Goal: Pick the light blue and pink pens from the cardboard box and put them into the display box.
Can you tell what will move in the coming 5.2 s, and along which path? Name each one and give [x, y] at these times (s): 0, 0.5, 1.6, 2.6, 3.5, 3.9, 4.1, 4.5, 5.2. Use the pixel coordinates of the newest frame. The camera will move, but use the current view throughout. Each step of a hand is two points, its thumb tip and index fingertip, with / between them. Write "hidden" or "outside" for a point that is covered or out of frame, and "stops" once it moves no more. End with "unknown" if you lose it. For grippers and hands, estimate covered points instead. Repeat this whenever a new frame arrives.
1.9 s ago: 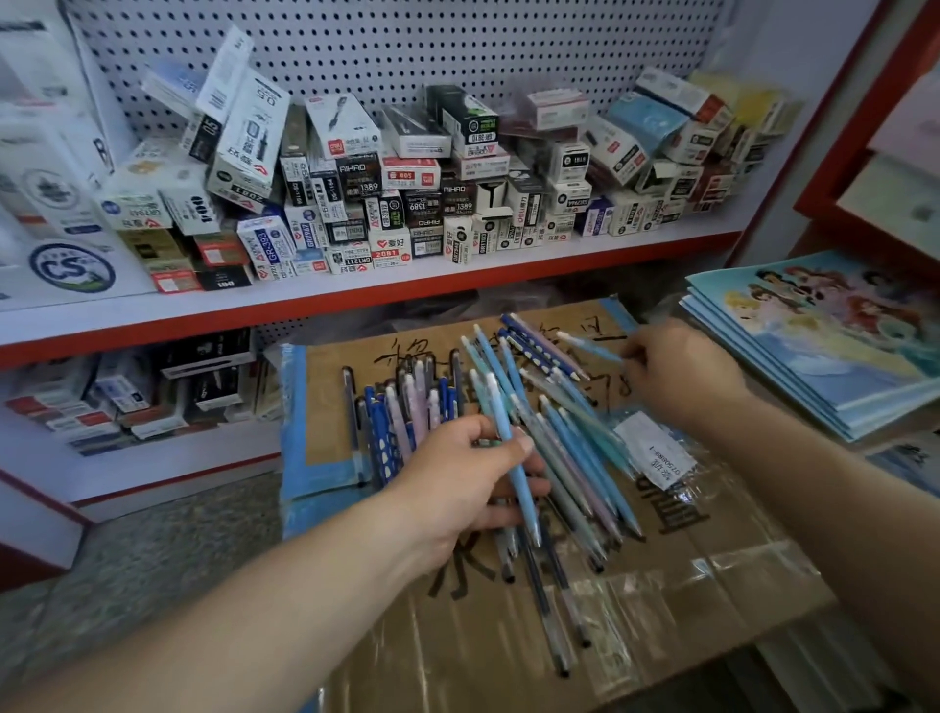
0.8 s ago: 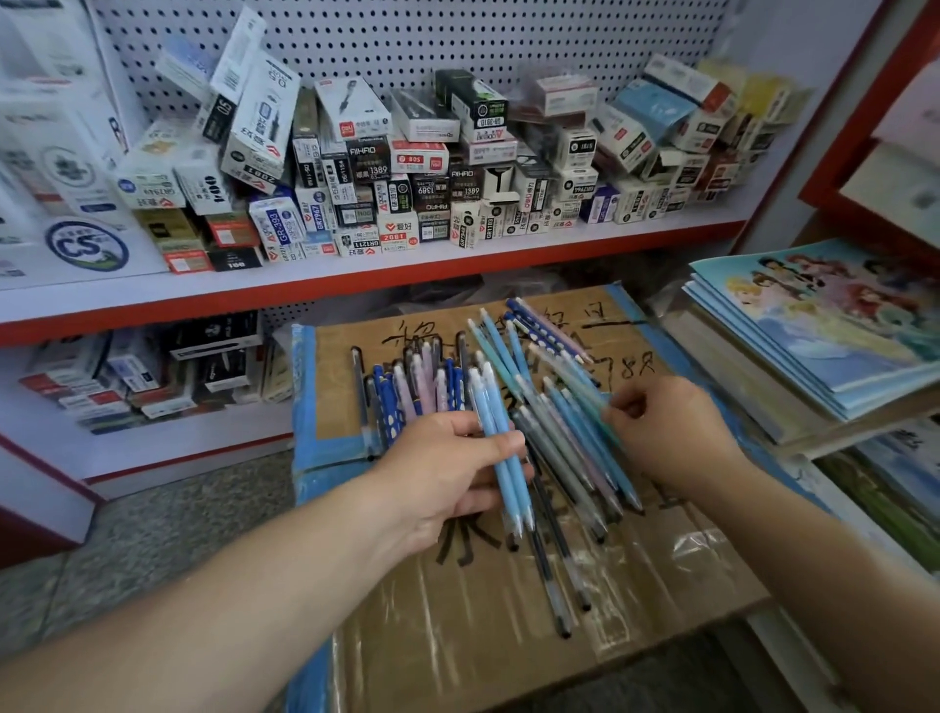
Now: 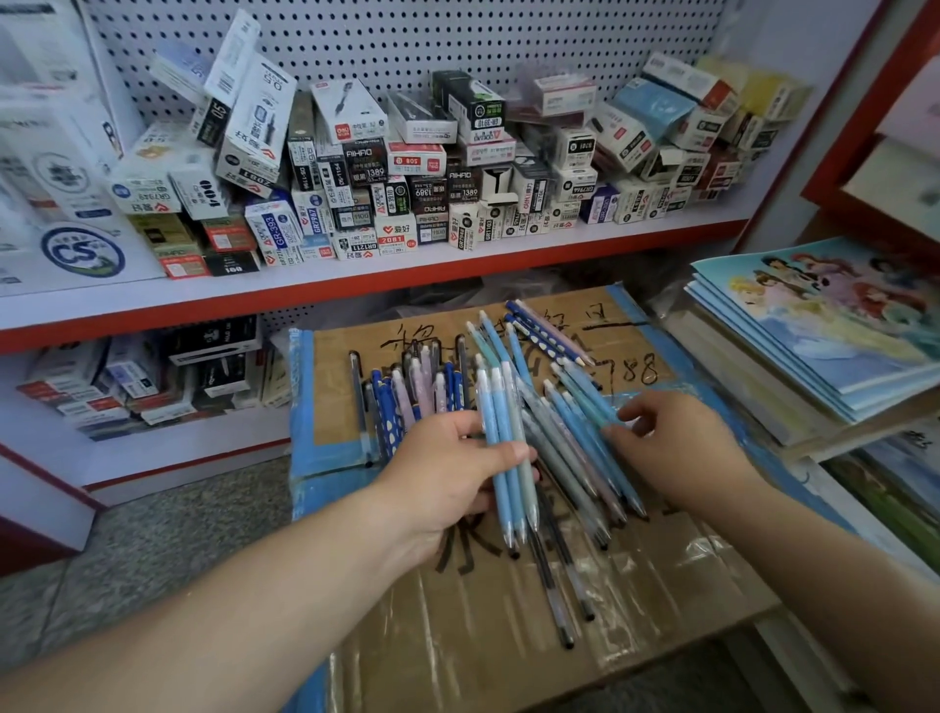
light blue pen: [593, 394] [599, 394] [542, 440] hidden hidden hidden hidden hidden hidden
light blue pen: hidden hidden hidden [590, 447] [584, 441] [585, 443] [554, 442] [535, 449] hidden
light blue pen: hidden hidden hidden hidden [601, 438] [601, 438] [601, 438] [601, 438] [577, 438]
left hand: [526, 450]/[521, 429] [526, 454]/[523, 432] [534, 459]/[549, 433] [526, 456]/[536, 435] [526, 461]/[529, 429] [528, 463]/[532, 427] [533, 461]/[542, 424] [530, 463]/[537, 425] [531, 470]/[530, 431]
right hand: [601, 420]/[617, 416] [607, 424]/[622, 415] [530, 454]/[546, 428] [612, 436]/[611, 427] [594, 474]/[611, 460] [606, 462]/[618, 463] [555, 461]/[560, 443] [520, 478]/[537, 456] [577, 456]/[596, 441]

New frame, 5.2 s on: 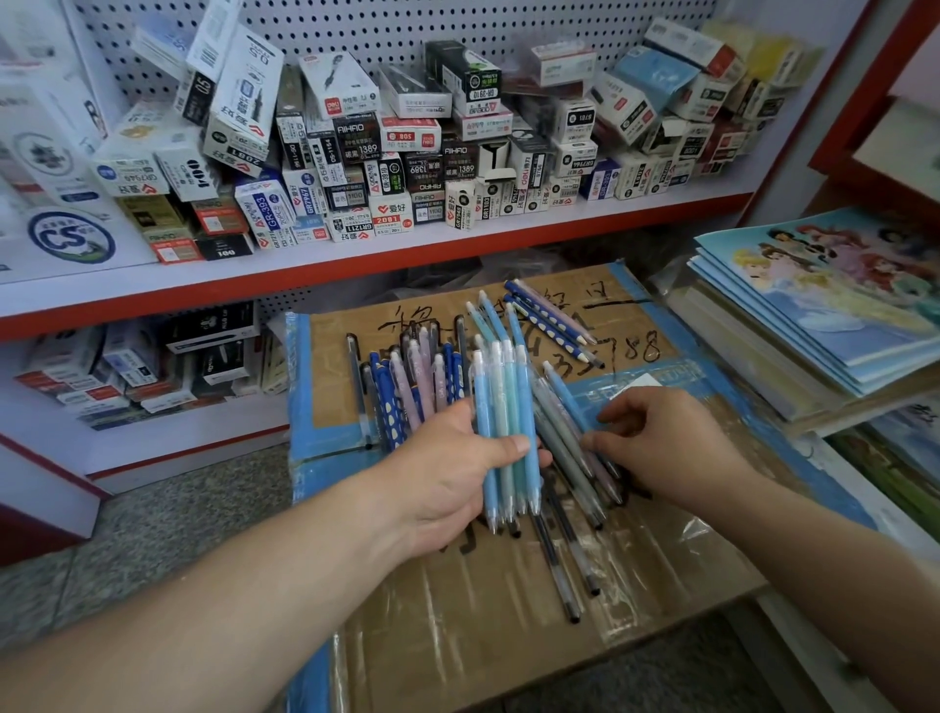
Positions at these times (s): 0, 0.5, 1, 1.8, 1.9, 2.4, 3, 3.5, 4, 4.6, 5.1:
bunch of light blue pens: [505, 434] [504, 434] [543, 438] outside outside outside outside outside outside outside outside
light blue pen: [579, 416] [580, 416] [576, 435] outside outside outside outside outside outside hidden hidden
left hand: [531, 449]/[530, 409] [532, 448]/[531, 407] [563, 457]/[565, 411] outside outside outside outside outside outside outside outside
right hand: [579, 435]/[597, 419] [589, 444]/[595, 450] [579, 457]/[572, 442] outside outside outside outside outside outside outside outside

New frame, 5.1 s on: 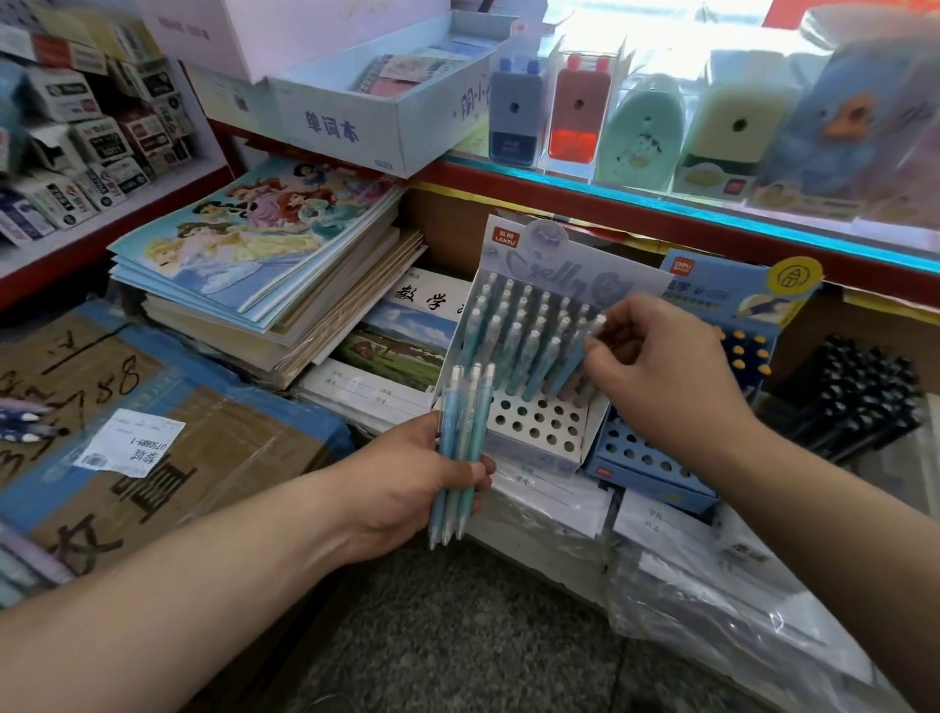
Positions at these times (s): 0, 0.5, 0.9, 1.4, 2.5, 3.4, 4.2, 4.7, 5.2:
bunch of light blue pens: [461, 454] [462, 458] [465, 459] [467, 462] [469, 468] [468, 466] [472, 468] [487, 471] [514, 479]
light blue pen: [574, 357] [572, 360] [562, 372] [559, 378] hidden hidden hidden hidden hidden
left hand: [479, 477]/[488, 432] [481, 480]/[489, 435] [484, 483]/[493, 436] [487, 485]/[493, 438] [496, 490]/[503, 449] [494, 486]/[503, 447] [496, 492]/[506, 450] [515, 495]/[526, 451] [542, 497]/[574, 443]
right hand: [585, 337]/[593, 339] [585, 337]/[591, 338] [581, 349]/[569, 326] [572, 349]/[574, 322] [606, 327]/[604, 314] [609, 326]/[608, 303] [605, 349]/[596, 350] [580, 354]/[596, 354] [536, 420]/[558, 396]

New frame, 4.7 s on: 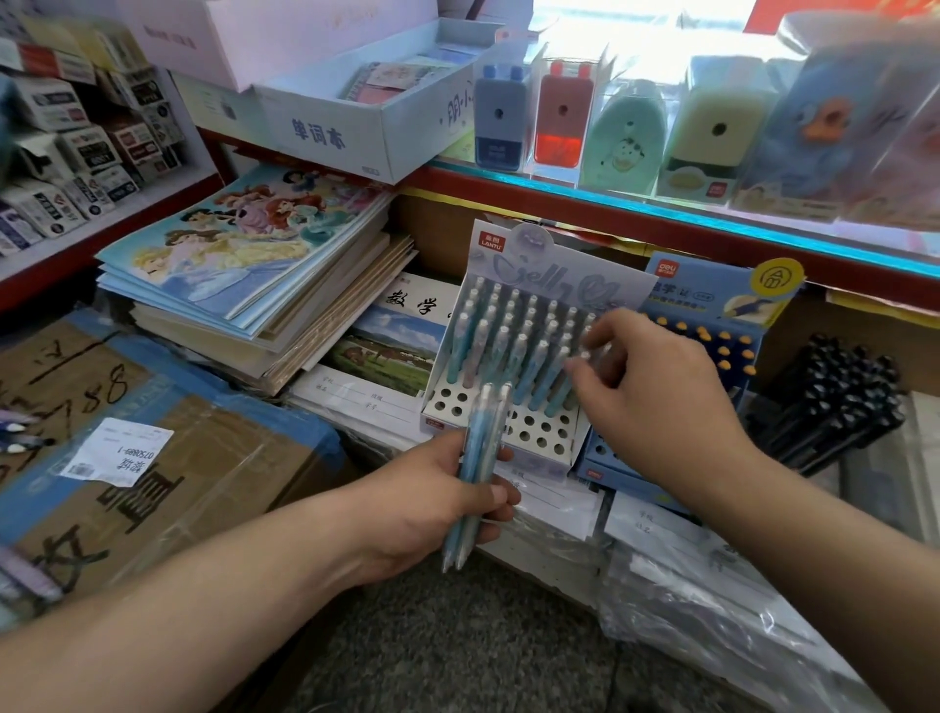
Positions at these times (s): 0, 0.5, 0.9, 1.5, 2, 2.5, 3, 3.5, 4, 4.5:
bunch of light blue pens: [476, 475] [502, 482] [475, 467] [481, 475] [468, 462] [383, 440] [389, 439] [395, 437] [383, 435] [394, 439]
pale gray-green pen: hidden [517, 475] [582, 403] [596, 377] hidden hidden hidden hidden hidden hidden
light blue pen: hidden hidden hidden hidden [494, 447] [483, 350] [445, 360] [437, 366] hidden hidden
left hand: [503, 498]/[515, 454] [530, 500]/[561, 446] [500, 475]/[519, 440] [501, 493]/[523, 455] [485, 484]/[514, 438] [405, 459]/[428, 424] [401, 458]/[427, 427] [418, 457]/[439, 421] [416, 449]/[431, 422] [418, 451]/[439, 431]
right hand: [566, 357]/[582, 356] [523, 423]/[545, 399] [607, 366]/[618, 345] [605, 346]/[623, 341] [526, 370]/[547, 375] [488, 326]/[493, 319] [437, 342]/[455, 319] [445, 345]/[456, 331] [493, 320]/[502, 319] [476, 321]/[485, 314]

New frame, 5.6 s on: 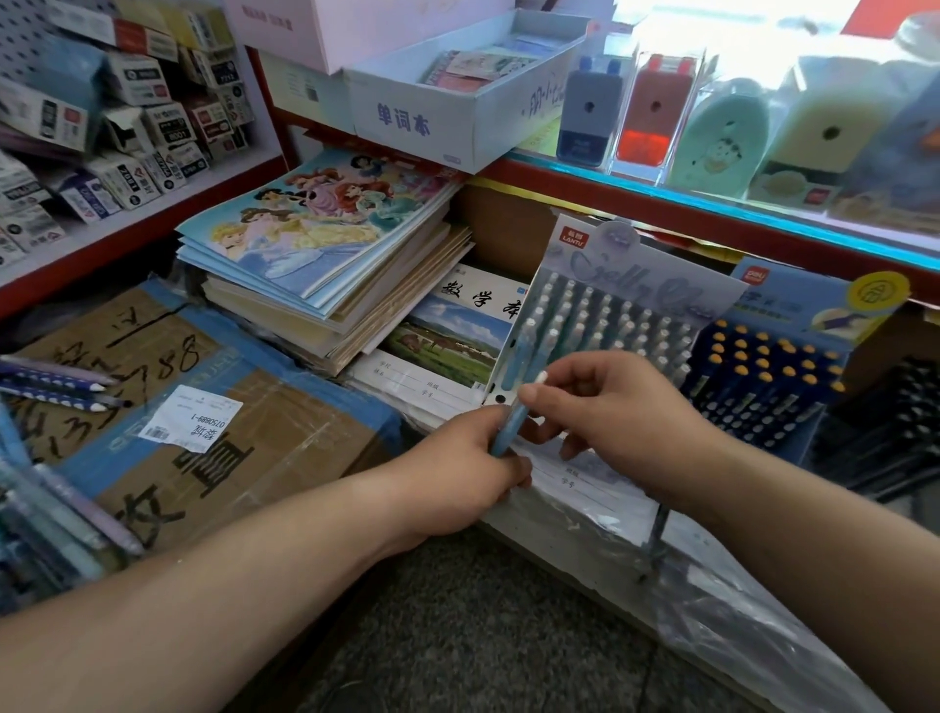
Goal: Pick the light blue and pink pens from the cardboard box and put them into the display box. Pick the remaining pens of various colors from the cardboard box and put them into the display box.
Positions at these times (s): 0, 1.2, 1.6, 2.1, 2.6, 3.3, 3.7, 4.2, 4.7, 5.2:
bunch of light blue pens: [504, 435] [562, 365] hidden hidden hidden hidden hidden hidden hidden hidden
left hand: [532, 454]/[547, 426] [448, 417]/[431, 394] [426, 416]/[409, 383] outside outside outside outside outside outside outside
right hand: [519, 388]/[524, 401] [566, 341]/[575, 322] [533, 341]/[551, 320] outside/[133, 656] [5, 669]/[33, 643] [34, 515]/[53, 513] [47, 517]/[59, 513] [42, 520]/[61, 514] [36, 523]/[57, 522] outside

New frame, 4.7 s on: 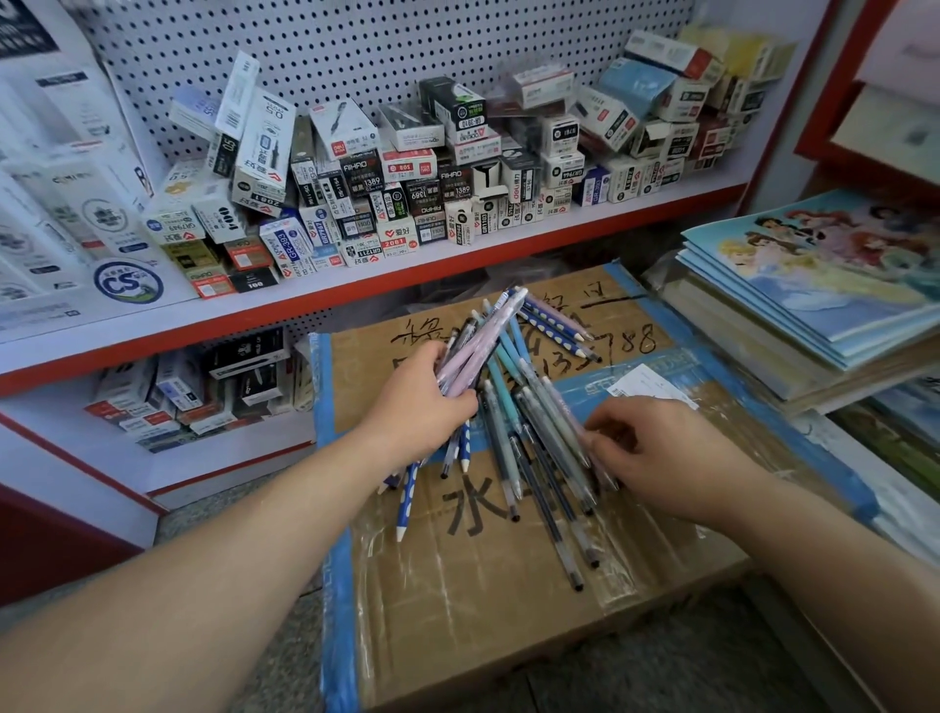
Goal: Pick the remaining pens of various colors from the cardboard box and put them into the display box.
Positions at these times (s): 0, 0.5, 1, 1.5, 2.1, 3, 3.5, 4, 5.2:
bunch of pink and black pens: [474, 353] [504, 345] [666, 428] outside outside outside outside outside outside
pink pen: hidden hidden [762, 376] outside outside outside outside hidden hidden
dark blue dotted pencil: [407, 500] [413, 510] [496, 595] outside outside [923, 671] outside outside outside
left hand: [476, 387]/[449, 341] [495, 399]/[485, 390] [663, 491]/[656, 456] outside outside outside outside outside outside
right hand: [581, 429]/[582, 433] [598, 371]/[592, 377] [800, 326]/[782, 353] outside outside outside outside outside outside

